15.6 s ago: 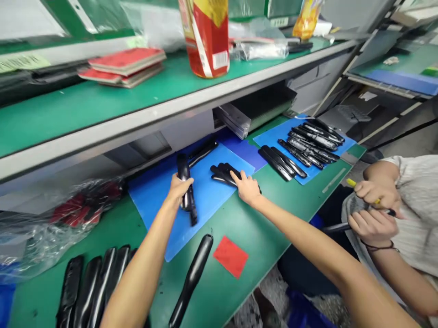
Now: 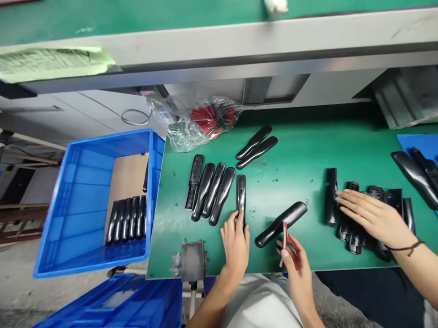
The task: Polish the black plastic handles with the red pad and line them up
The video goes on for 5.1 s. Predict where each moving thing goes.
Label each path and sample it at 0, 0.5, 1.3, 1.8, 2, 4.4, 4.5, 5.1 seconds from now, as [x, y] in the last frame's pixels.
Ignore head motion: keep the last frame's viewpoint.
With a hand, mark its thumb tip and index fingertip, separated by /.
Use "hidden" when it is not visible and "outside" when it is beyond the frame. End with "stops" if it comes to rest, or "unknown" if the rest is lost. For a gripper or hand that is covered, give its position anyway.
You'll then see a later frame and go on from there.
red polishing pad: [284, 242] [306, 261] outside outside outside outside outside outside
glossy black plastic handle: [281, 224] [281, 224] [290, 217] [344, 324] outside outside outside outside
left hand: [243, 226]/[244, 213] [246, 226]/[247, 214] [291, 230]/[284, 213] [379, 326]/[382, 320] outside outside outside outside
right hand: [285, 249]/[290, 237] [314, 263]/[308, 253] outside/[374, 322] outside outside outside outside unknown

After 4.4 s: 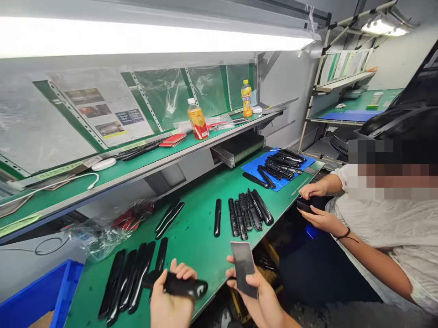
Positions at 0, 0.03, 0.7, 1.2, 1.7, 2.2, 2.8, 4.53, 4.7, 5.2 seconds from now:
red polishing pad: [244, 268] [246, 272] [242, 259] [240, 252] [237, 260] [233, 270] [218, 277] [230, 325] [237, 243] [268, 268]
glossy black plastic handle: [176, 284] [179, 286] [190, 277] [183, 274] [191, 284] [165, 289] [192, 273] [179, 253] stops
glossy black plastic handle: [218, 217] [218, 217] [218, 217] [218, 217] [218, 217] [218, 217] [218, 217] [211, 308] outside outside
left hand: [177, 267]/[174, 265] [181, 264]/[176, 263] [191, 260]/[186, 271] [177, 252]/[170, 267] [180, 255]/[173, 271] [162, 261]/[154, 273] [178, 251]/[173, 259] [225, 273]/[236, 292] [225, 285]/[227, 298] [216, 286]/[224, 290]

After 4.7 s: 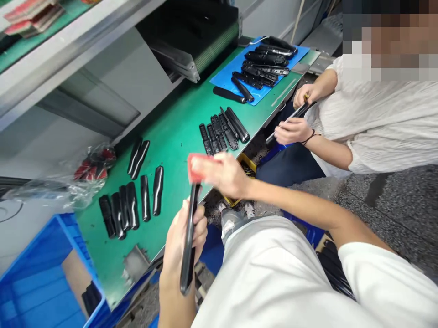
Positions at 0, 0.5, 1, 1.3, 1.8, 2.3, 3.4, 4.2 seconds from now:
red polishing pad: [199, 169] [236, 182] [184, 281] [201, 178] [198, 220] [202, 217] [168, 249] hidden
glossy black plastic handle: [190, 237] [194, 238] [163, 254] [136, 268] [157, 217] [167, 221] [141, 230] [168, 174]
right hand: [217, 173]/[209, 161] [239, 179]/[224, 170] [198, 259]/[169, 256] [196, 179]/[190, 170] [198, 204]/[195, 202] [197, 208]/[208, 198] [174, 296]/[151, 264] unknown

